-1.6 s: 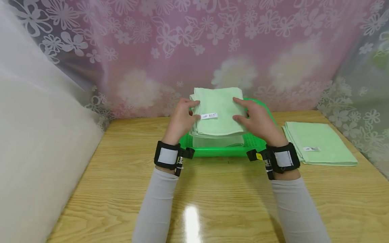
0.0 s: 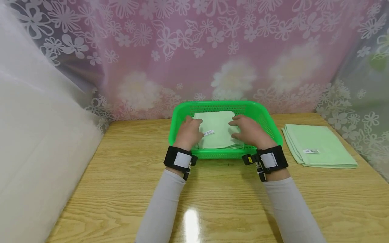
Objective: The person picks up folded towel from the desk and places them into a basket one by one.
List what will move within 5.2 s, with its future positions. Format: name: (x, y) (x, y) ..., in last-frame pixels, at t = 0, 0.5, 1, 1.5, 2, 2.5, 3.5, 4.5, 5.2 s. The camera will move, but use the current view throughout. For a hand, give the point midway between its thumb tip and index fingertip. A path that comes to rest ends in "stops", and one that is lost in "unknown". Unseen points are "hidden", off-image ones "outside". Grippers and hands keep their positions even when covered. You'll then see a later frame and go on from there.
left hand: (205, 129) (216, 140) (217, 139) (217, 139) (217, 139) (218, 130) unknown
right hand: (233, 130) (227, 139) (227, 140) (227, 140) (227, 140) (223, 131) (231, 113) (346, 112) (324, 140)

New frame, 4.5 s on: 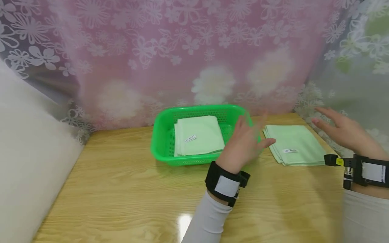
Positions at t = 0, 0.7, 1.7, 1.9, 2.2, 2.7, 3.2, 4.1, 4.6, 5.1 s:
folded light green towel: (295, 144) (294, 142) (284, 173) (278, 185) (269, 202) (222, 209) (208, 208) (209, 191) (201, 161) (195, 134)
left hand: (273, 124) (302, 148) (285, 177) (279, 190) (266, 207) (215, 215) (198, 211) (193, 194) (186, 159) (177, 129)
right hand: (316, 112) (301, 139) (291, 172) (287, 184) (278, 201) (233, 210) (225, 210) (230, 189) (221, 157) (214, 130)

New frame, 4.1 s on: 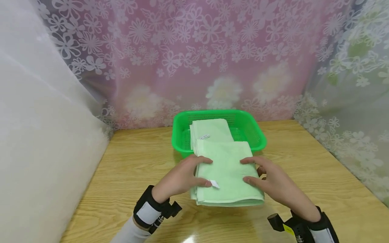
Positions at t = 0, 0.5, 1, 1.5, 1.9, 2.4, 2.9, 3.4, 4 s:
folded light green towel: (227, 172) (220, 148) (215, 128) (214, 117) (214, 119) (213, 129) stops
left hand: (214, 174) (208, 147) (200, 123) (199, 115) (200, 117) (198, 129) (197, 132) (196, 134) (212, 139)
right hand: (243, 171) (237, 146) (230, 125) (230, 112) (228, 115) (228, 125) (228, 129) (229, 132) (220, 139)

